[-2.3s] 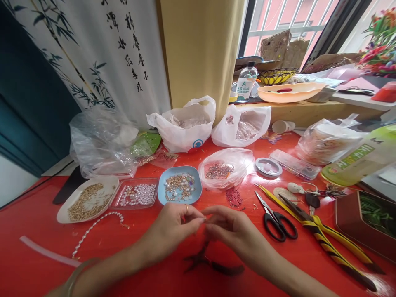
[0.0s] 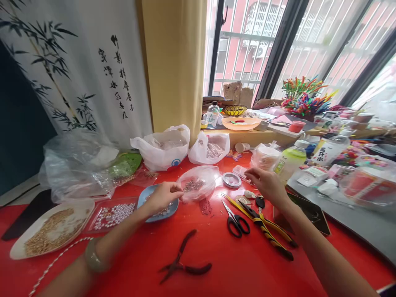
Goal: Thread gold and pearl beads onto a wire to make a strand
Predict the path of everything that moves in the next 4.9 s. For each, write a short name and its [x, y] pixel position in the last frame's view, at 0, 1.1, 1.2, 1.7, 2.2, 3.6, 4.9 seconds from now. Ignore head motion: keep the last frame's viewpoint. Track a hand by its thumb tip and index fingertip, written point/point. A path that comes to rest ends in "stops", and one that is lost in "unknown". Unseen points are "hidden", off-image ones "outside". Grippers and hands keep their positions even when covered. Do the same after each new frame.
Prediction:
yellow and black long-nose pliers: [259, 219] [267, 222] [271, 220] [233, 244] [216, 231] [224, 229] [236, 240]
left hand: [184, 193]/[185, 195] [201, 188]/[199, 189] [202, 187]/[199, 188] [206, 186]/[202, 187] [203, 197]/[199, 199] [207, 208]/[205, 210] [203, 197]/[201, 194]
right hand: [246, 175]/[244, 175] [266, 227]/[269, 232] [270, 227]/[272, 235] [244, 252]/[240, 257] [222, 239]/[215, 242] [225, 234]/[222, 236] [231, 240]/[241, 267]

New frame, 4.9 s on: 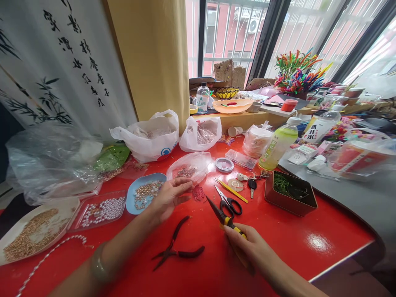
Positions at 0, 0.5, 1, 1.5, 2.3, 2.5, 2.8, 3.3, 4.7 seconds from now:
yellow and black long-nose pliers: [227, 222] [243, 206] [243, 201] [243, 197] stops
left hand: [193, 184]/[191, 181] [171, 171]/[169, 169] [161, 168]/[160, 171] [152, 188]/[150, 192] [146, 182]/[148, 183] [178, 192]/[181, 188] [191, 192]/[190, 194] [160, 166]/[158, 166] [155, 180]/[157, 182]
right hand: [222, 223]/[232, 247] [241, 213]/[247, 221] [218, 183]/[218, 178] [182, 178]/[180, 188] [203, 161]/[199, 162] [192, 166]/[188, 168] [185, 172]/[177, 173] [182, 182]/[182, 186] [207, 179]/[209, 183]

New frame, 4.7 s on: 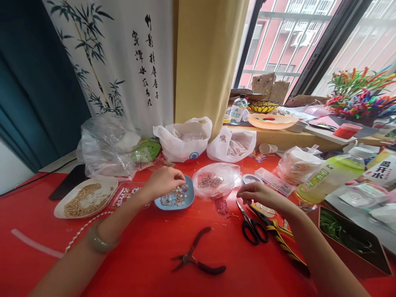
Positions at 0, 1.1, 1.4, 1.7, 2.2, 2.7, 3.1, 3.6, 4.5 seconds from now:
left hand: [186, 182]/[186, 185] [169, 198]/[169, 203] [181, 213]/[180, 220] [179, 227]/[173, 233] [177, 204]/[170, 212] [169, 192]/[174, 195] [159, 179]/[163, 180] [133, 192]/[140, 192] [116, 198]/[110, 193]
right hand: [238, 195]/[238, 200] [242, 187]/[245, 195] [197, 220]/[192, 214] [183, 242]/[179, 236] [176, 265]/[172, 267] [175, 271]/[170, 272] [177, 269]/[171, 271] [176, 266]/[170, 272] [174, 268]/[169, 271]

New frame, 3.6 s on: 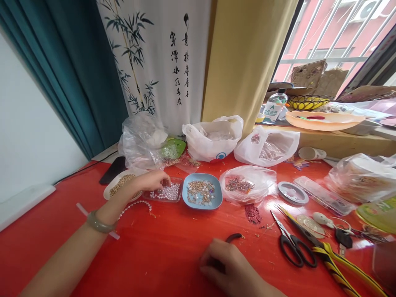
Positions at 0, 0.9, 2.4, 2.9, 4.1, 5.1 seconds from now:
cream dish of gold beads: [121, 186] [128, 181] [193, 245] [199, 225] [190, 223] [190, 223]
small dark-handled pliers: [233, 238] [233, 238] hidden [255, 234] hidden [235, 263]
left hand: [163, 187]/[169, 187] [150, 191]/[144, 186] [198, 277]/[200, 296] [210, 248]/[212, 254] [199, 205]/[201, 211] [207, 206]/[206, 204]
right hand: [207, 269]/[201, 274] [205, 271]/[200, 273] [230, 244]/[230, 250] [225, 243]/[224, 246] [222, 241]/[223, 247] [213, 215]/[216, 222]

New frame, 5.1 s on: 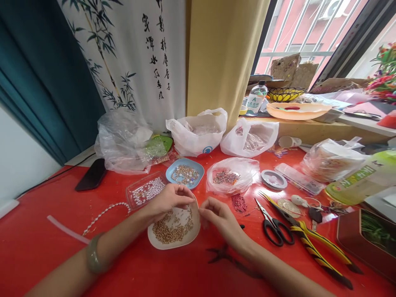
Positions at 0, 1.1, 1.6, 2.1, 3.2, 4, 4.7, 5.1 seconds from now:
left hand: [194, 201]/[194, 199] [200, 204]/[199, 204] [198, 205]/[197, 201] [165, 170]/[166, 171] [145, 183]/[148, 185] [183, 172]/[188, 174] [220, 178]/[226, 182] [199, 157]/[203, 159]

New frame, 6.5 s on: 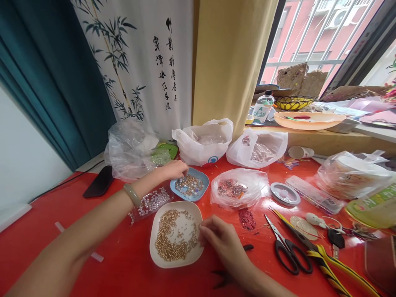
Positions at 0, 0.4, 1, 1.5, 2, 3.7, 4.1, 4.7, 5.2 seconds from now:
left hand: [180, 176]/[185, 177] [182, 175]/[186, 178] [186, 213]/[190, 217] [183, 213]/[186, 216] [187, 186]/[190, 181] [153, 190]/[157, 192] [154, 181]/[155, 183] [107, 170]/[95, 163] [204, 206]/[207, 202]
right hand: [199, 225]/[200, 234] [201, 222]/[201, 231] [201, 222]/[202, 231] [202, 222]/[202, 231] [201, 223]/[202, 231] [201, 224]/[201, 232] [201, 223]/[201, 232] [200, 225]/[200, 233] [206, 217]/[205, 221]

